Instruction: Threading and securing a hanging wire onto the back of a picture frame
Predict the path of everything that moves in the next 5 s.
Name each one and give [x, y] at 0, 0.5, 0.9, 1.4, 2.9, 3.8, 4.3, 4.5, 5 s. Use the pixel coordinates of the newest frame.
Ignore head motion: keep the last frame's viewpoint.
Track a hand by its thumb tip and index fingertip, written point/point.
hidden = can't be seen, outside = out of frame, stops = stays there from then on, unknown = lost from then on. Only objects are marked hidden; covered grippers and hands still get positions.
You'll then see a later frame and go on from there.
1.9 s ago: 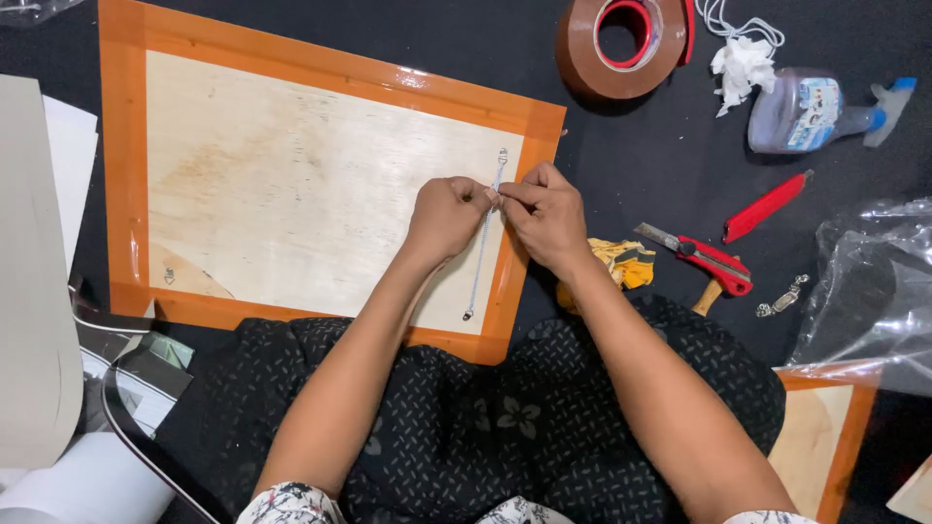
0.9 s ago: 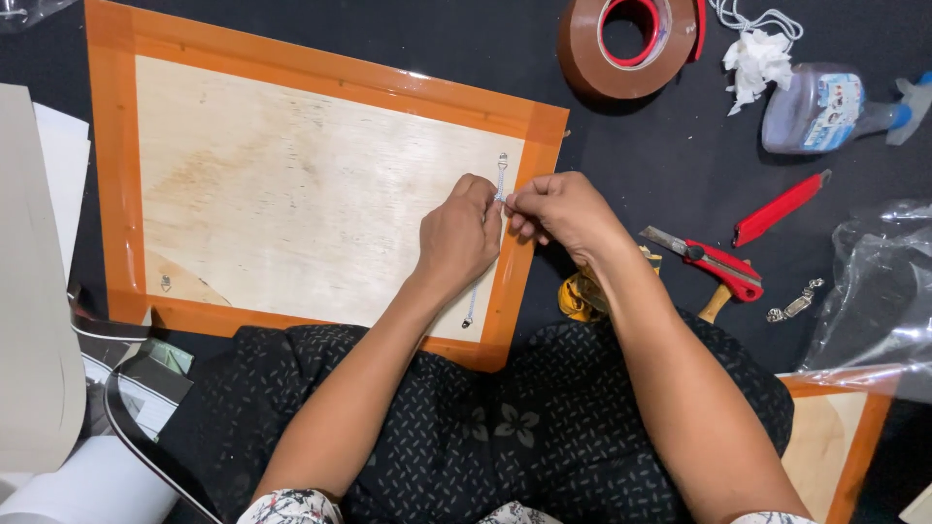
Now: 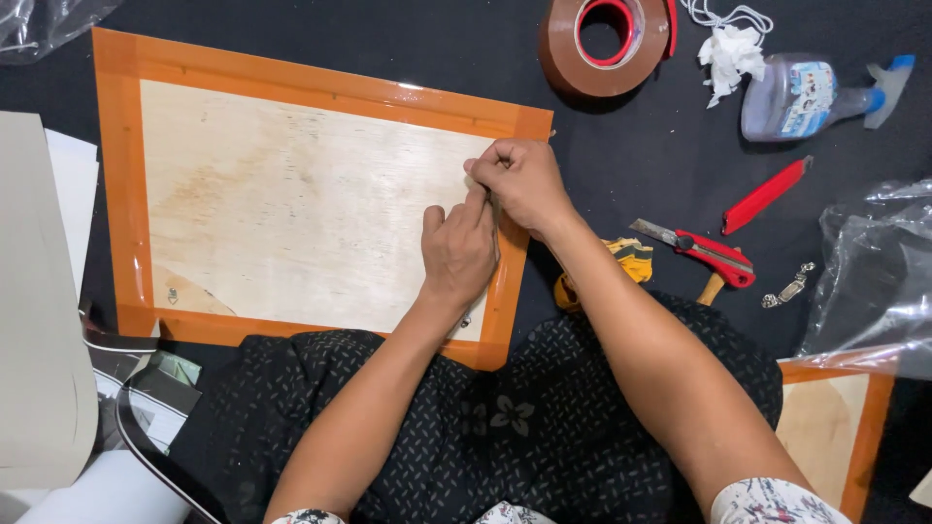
white hanging cord: [488, 208] [490, 204] [491, 208] [493, 206] [490, 227] [495, 202] [492, 204] [490, 207] [492, 198]
right hand: [471, 166]/[472, 177] [517, 197]/[511, 199] [509, 211]/[501, 193] [508, 216]/[503, 198] [500, 203]/[493, 192] [495, 167]/[497, 179] [478, 164]/[484, 171] [476, 171]/[480, 176] [516, 190]/[509, 197]

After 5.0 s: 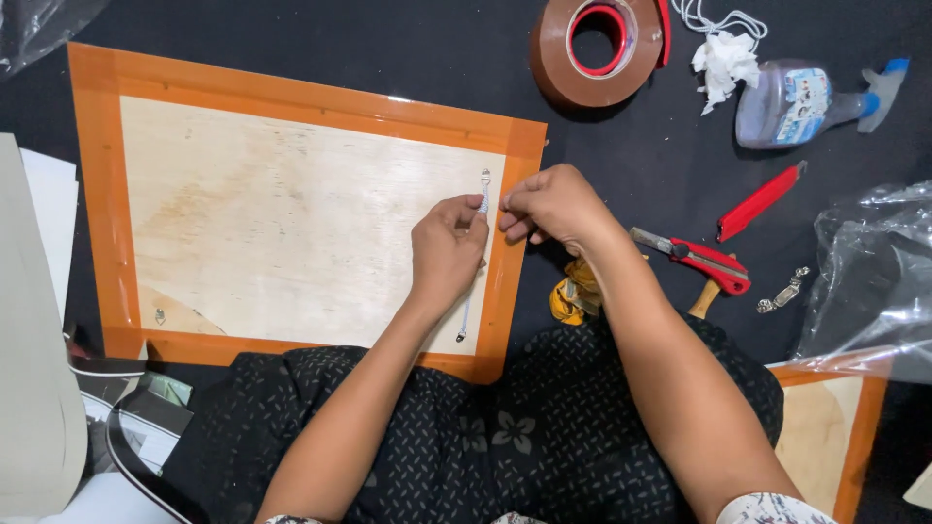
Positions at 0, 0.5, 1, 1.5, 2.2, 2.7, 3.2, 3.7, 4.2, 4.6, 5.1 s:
white hanging cord: [484, 213] [486, 210] [482, 209] [486, 209] [483, 211] [481, 211] [485, 210] [487, 210] [487, 247] [493, 242] [489, 237]
left hand: [479, 215]/[483, 207] [484, 218]/[487, 224] [478, 215]/[480, 211] [481, 219]/[482, 209] [482, 226]/[475, 231] [475, 222]/[480, 216] [476, 212]/[481, 210] [487, 221]/[485, 230] [472, 205]/[484, 172] [481, 181]/[489, 185] [491, 183]/[495, 175]
right hand: [508, 204]/[501, 210] [488, 201]/[482, 211] [486, 206]/[481, 216] [497, 199]/[495, 208] [481, 193]/[486, 202] [499, 200]/[497, 214] [492, 209]/[492, 212] [497, 196]/[496, 197] stops

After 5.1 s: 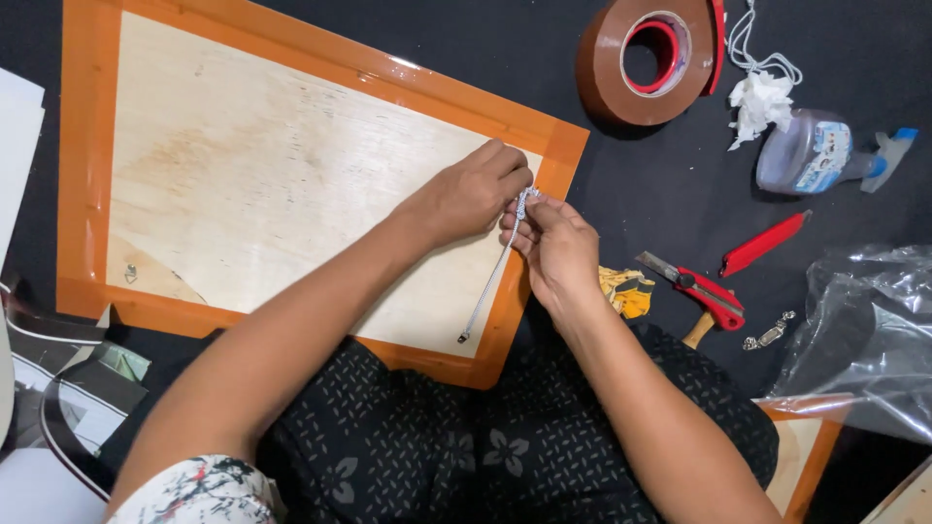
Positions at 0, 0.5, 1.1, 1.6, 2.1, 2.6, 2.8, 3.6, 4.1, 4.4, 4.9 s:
white hanging cord: [508, 245] [514, 247] [514, 252] [513, 246] [513, 244] [509, 244] [509, 243] [510, 244] [510, 245] [505, 251] [492, 258]
left hand: [519, 189]/[525, 181] [526, 190]/[529, 182] [525, 180]/[518, 173] [519, 192]/[516, 192] [519, 207]/[509, 205] [519, 197]/[512, 201] [522, 193]/[514, 199] [520, 189]/[506, 187] [506, 209]/[497, 213] [533, 192]/[530, 178] [529, 191]/[525, 167]
right hand: [530, 201]/[526, 199] [526, 196]/[529, 194] [521, 199]/[518, 192] [525, 198]/[518, 193] [526, 205]/[524, 193] [521, 206]/[533, 196] [519, 205]/[526, 198] [519, 208]/[531, 197] [514, 208]/[532, 195] [509, 213]/[530, 196] [506, 216]/[546, 216]

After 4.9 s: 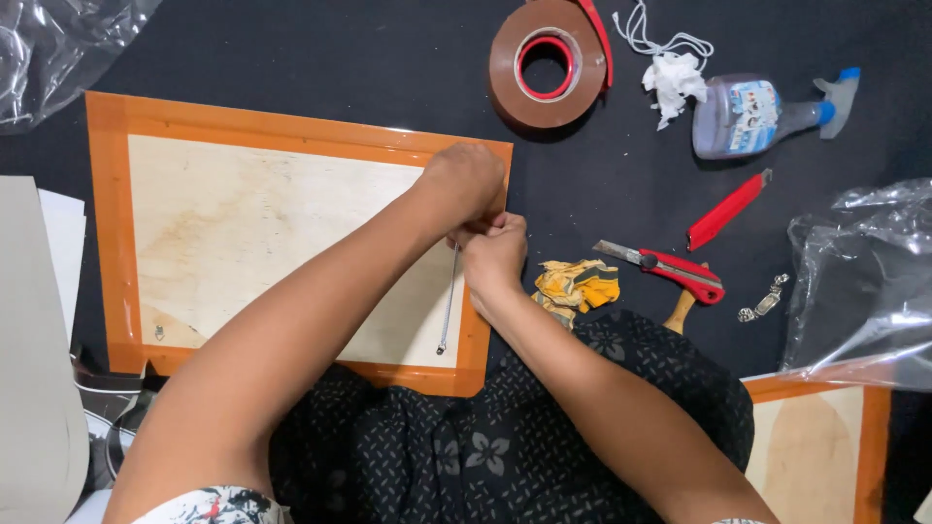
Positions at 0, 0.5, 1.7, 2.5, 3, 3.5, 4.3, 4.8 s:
white hanging cord: [454, 269] [454, 264] [458, 259] [461, 259] [459, 255] stops
left hand: [484, 203]/[474, 182] [468, 209]/[455, 195] [452, 202]/[450, 210] [440, 209]/[447, 200] [447, 211]/[453, 210] [445, 207]/[453, 198] [451, 204]/[449, 204] [452, 208]/[450, 209]
right hand: [452, 229]/[489, 222] [446, 224]/[465, 208] [456, 220]/[461, 207] stops

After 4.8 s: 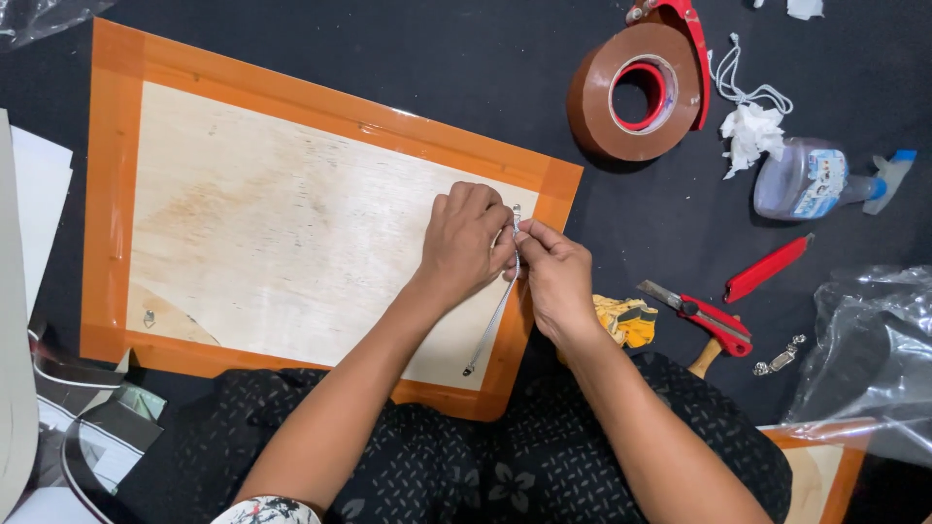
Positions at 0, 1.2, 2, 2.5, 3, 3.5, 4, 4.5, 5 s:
white hanging cord: [515, 277] [513, 277] [511, 277] [511, 258] [509, 253] [512, 252] stops
left hand: [511, 228]/[506, 228] [507, 228]/[506, 232] [509, 226]/[509, 227] [512, 269]/[505, 265] [501, 262]/[505, 264] [504, 266]/[510, 270] [509, 267]/[510, 272] stops
right hand: [516, 236]/[512, 227] [522, 231]/[519, 227] [514, 236]/[515, 222] [524, 252]/[521, 230] [530, 247]/[532, 252] [527, 245]/[520, 229] [541, 252]/[552, 263] [547, 234]/[540, 246] [538, 234]/[535, 249]

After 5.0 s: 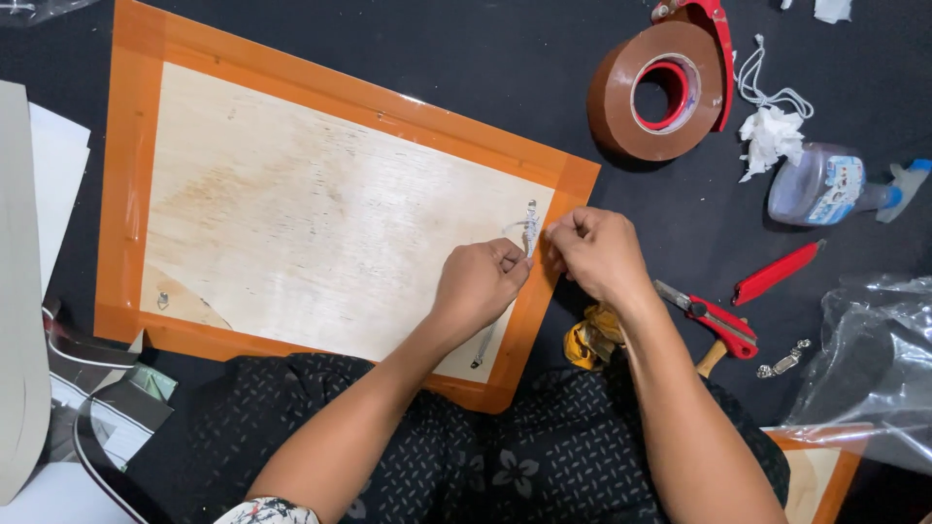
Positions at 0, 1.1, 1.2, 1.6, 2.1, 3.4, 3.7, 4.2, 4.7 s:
white hanging cord: [529, 247] [533, 251] [534, 234] [530, 249] [531, 243] [519, 267] [515, 273] [514, 275] [528, 255]
left hand: [524, 264]/[521, 269] [527, 264]/[523, 271] [530, 266]/[525, 275] [524, 264]/[520, 269] [524, 260]/[520, 265] [512, 251]/[510, 252] [515, 249]/[517, 252] [522, 253]/[526, 258] [516, 259]/[518, 264]
right hand: [551, 230]/[548, 245] [561, 226]/[553, 222] [532, 243]/[544, 221] [548, 221]/[544, 221] [553, 223]/[549, 173] [545, 251]/[543, 265] [519, 295]/[521, 309] [512, 309]/[526, 326] [566, 236]/[558, 253]

